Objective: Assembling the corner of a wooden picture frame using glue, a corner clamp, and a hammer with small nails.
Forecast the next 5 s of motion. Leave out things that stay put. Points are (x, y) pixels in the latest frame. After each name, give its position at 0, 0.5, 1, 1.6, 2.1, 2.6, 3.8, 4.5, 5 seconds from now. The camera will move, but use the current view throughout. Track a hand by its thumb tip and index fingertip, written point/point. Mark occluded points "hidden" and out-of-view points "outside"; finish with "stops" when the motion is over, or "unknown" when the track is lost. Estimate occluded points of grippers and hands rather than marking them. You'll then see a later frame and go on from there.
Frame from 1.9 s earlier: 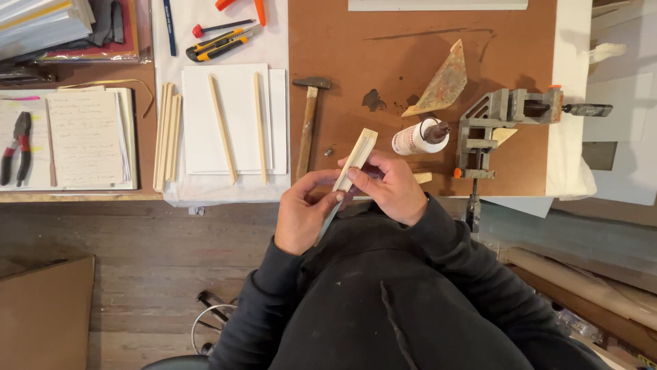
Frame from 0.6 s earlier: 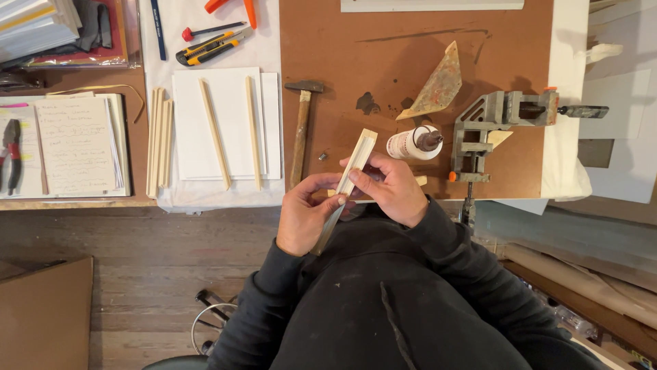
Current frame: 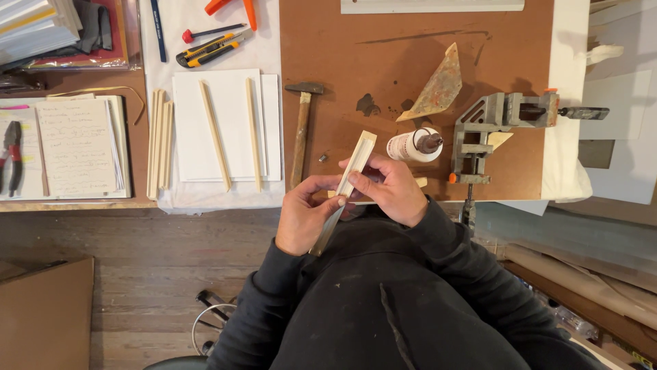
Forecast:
light wooden frame strip: (346, 185) (356, 176) (321, 177) (297, 183) (372, 194) (401, 207) (326, 215) (331, 221) (333, 223)
light wooden frame strip: (339, 183) (350, 173) (316, 174) (292, 180) (369, 190) (398, 204) (324, 209) (329, 215) (332, 216)
white glue bottle with brown nozzle: (413, 146) (413, 146) (413, 146) (472, 124) (503, 171) (493, 199) (603, 236) (597, 234) (588, 209)
left hand: (342, 198)/(343, 180) (346, 199)/(346, 180) (316, 195)/(317, 180) (289, 202)/(283, 184) (351, 217)/(365, 196) (383, 228)/(402, 216) (332, 221)/(335, 199) (337, 229)/(341, 204) (342, 230)/(346, 205)
right hand: (352, 177)/(343, 166) (355, 183)/(352, 169) (439, 159)/(383, 174) (490, 138)/(461, 105) (486, 201)/(491, 138) (534, 221)/(484, 174) (642, 180)/(588, 202) (581, 247)/(597, 173) (568, 219)/(582, 158)

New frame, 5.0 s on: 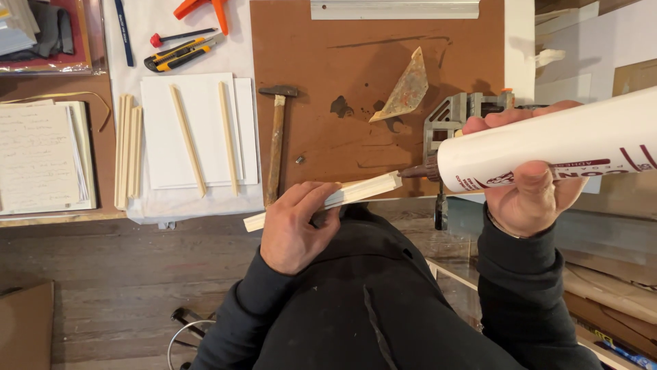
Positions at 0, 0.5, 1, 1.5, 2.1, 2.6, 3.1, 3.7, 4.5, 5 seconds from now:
light wooden frame strip: (323, 203) (325, 207) (326, 206) (327, 206) (324, 205) (324, 204) (290, 204) (252, 242) (273, 195) (312, 189)
light wooden frame strip: (321, 197) (323, 201) (324, 200) (325, 200) (322, 199) (322, 198) (286, 198) (248, 236) (271, 189) (309, 183)
white glue bottle with brown nozzle: (549, 144) (541, 144) (542, 147) (543, 156) (539, 158) (545, 148) (537, 99) (320, 33) (301, 29) (301, 29)
left hand: (332, 210)/(335, 185) (331, 214)/(335, 187) (333, 212)/(336, 186) (333, 214)/(337, 187) (330, 211)/(335, 185) (330, 210)/(334, 184) (292, 207)/(289, 182) (255, 247)/(249, 223) (268, 204)/(272, 183) (305, 200)/(312, 175)
right hand: (534, 165)/(539, 116) (527, 160)/(541, 112) (529, 166)/(545, 114) (529, 174)/(534, 124) (526, 185)/(535, 128) (536, 173)/(548, 117) (597, 80)/(533, 75) (333, 13)/(306, 20) (363, 167)/(349, 128) (377, 228)/(372, 152)

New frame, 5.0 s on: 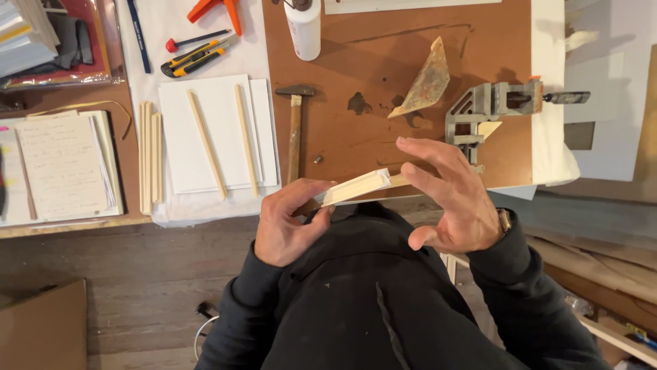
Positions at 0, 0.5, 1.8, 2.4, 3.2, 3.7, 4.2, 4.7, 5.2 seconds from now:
light wooden frame strip: (334, 198) (359, 198) (366, 194) (363, 192) (356, 188) (352, 193) (346, 194) (335, 194) (318, 194)
light wooden frame strip: (331, 192) (355, 192) (363, 188) (359, 186) (352, 182) (348, 187) (342, 188) (331, 188) (315, 189)
stained triangular wooden block: (427, 82) (427, 82) (427, 82) (427, 82) (427, 82) (428, 84) (434, 82) (436, 82) (383, 80)
left hand: (327, 209)/(333, 184) (355, 210)/(357, 186) (358, 207)/(360, 184) (356, 205)/(358, 182) (348, 200)/(350, 177) (345, 206)/(347, 183) (337, 208)/(339, 185) (323, 206)/(328, 182) (304, 209)/(310, 184)
right hand: (409, 248)/(400, 166) (449, 240)/(419, 162) (457, 231)/(411, 157) (471, 222)/(423, 154) (454, 124)/(453, 103) (412, 103)/(432, 77) (413, 107)/(446, 84) (408, 98)/(469, 70) (360, 101)/(415, 65)

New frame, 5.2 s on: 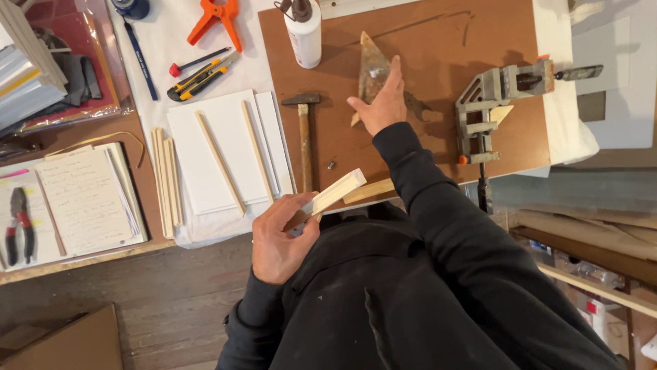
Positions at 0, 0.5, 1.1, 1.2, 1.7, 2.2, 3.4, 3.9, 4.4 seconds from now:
light wooden frame strip: (321, 203) (332, 190) (374, 185) (382, 186) (423, 116) (413, 134) (414, 136) (416, 133) (427, 126)
light wooden frame strip: (317, 198) (335, 183) (405, 181) (416, 180) (439, 138) (404, 158) (373, 142) (399, 121) (496, 3)
left hand: (310, 220)/(312, 194) (328, 199)/(330, 180) (436, 192)/(449, 173) (451, 187)/(466, 166) (455, 133)/(464, 118) (416, 153)/(422, 136) (385, 137)/(385, 133) (417, 132)/(413, 108) outside
right hand: (351, 101)/(401, 56) (438, 123)/(435, 127) (470, 181)/(465, 172) (473, 191)/(467, 178) (515, 126)/(501, 121) (489, 117)/(479, 116) (548, 137)/(554, 130) (561, 133)/(565, 125) (559, 156)/(560, 149)

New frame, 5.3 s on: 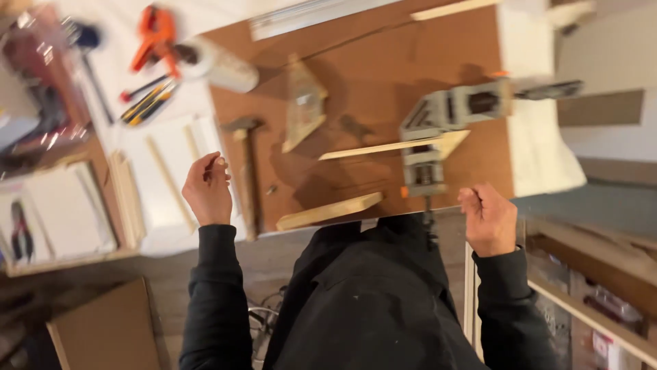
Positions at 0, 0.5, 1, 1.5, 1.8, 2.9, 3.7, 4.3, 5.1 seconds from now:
light wooden frame strip: (380, 148) (380, 148) (380, 148) (380, 148) (380, 148) (380, 148) (380, 148) (380, 148) (341, 155)
light wooden frame strip: (195, 152) (195, 179) (233, 193) (364, 132) (380, 84) (395, 60) (391, 60) (391, 72) (391, 72)
stained triangular wooden block: (305, 103) (305, 103) (305, 103) (305, 103) (305, 103) (365, 103) (382, 107) (376, 112) (376, 112)
left hand: (219, 159)/(220, 158) (204, 209)/(196, 209) (233, 230)/(225, 230) (359, 201)/(349, 183) (323, 157)/(311, 134) (346, 89)/(355, 78) (365, 98)/(373, 83) (333, 126)/(328, 107) (340, 161)/(333, 148)
right hand: (467, 188)/(466, 196) (338, 235)/(356, 239) (310, 243)/(311, 224) (363, 167)/(362, 146) (383, 97)/(381, 89) (395, 56)/(401, 46) (398, 53)/(399, 45) (466, 79)/(467, 75) (394, 139)/(399, 135)

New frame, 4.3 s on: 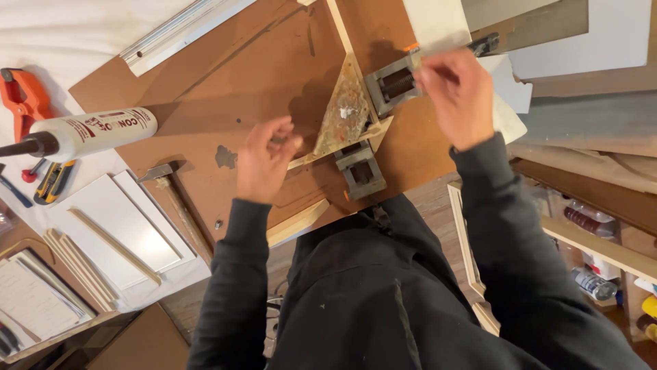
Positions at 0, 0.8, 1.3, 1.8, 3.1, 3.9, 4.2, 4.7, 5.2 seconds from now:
light wooden frame strip: (323, 152) (313, 161) (313, 161) (314, 161) (309, 160) (311, 157) (302, 152) stops
left hand: (292, 137)/(285, 117) (308, 169)/(299, 156) (308, 167)/(299, 161) (311, 165)/(301, 162) (316, 161)/(301, 156) (325, 156)/(303, 139) (321, 149)/(304, 137) (321, 147)/(304, 123) (323, 147)/(306, 119)
right hand: (429, 72)/(430, 66) (359, 144)/(364, 139) (357, 143)/(365, 142) (356, 143)/(363, 143) (357, 143)/(361, 143) (354, 182)/(363, 163) (345, 210)/(339, 157) (356, 205)/(337, 160) (386, 212)/(353, 228)

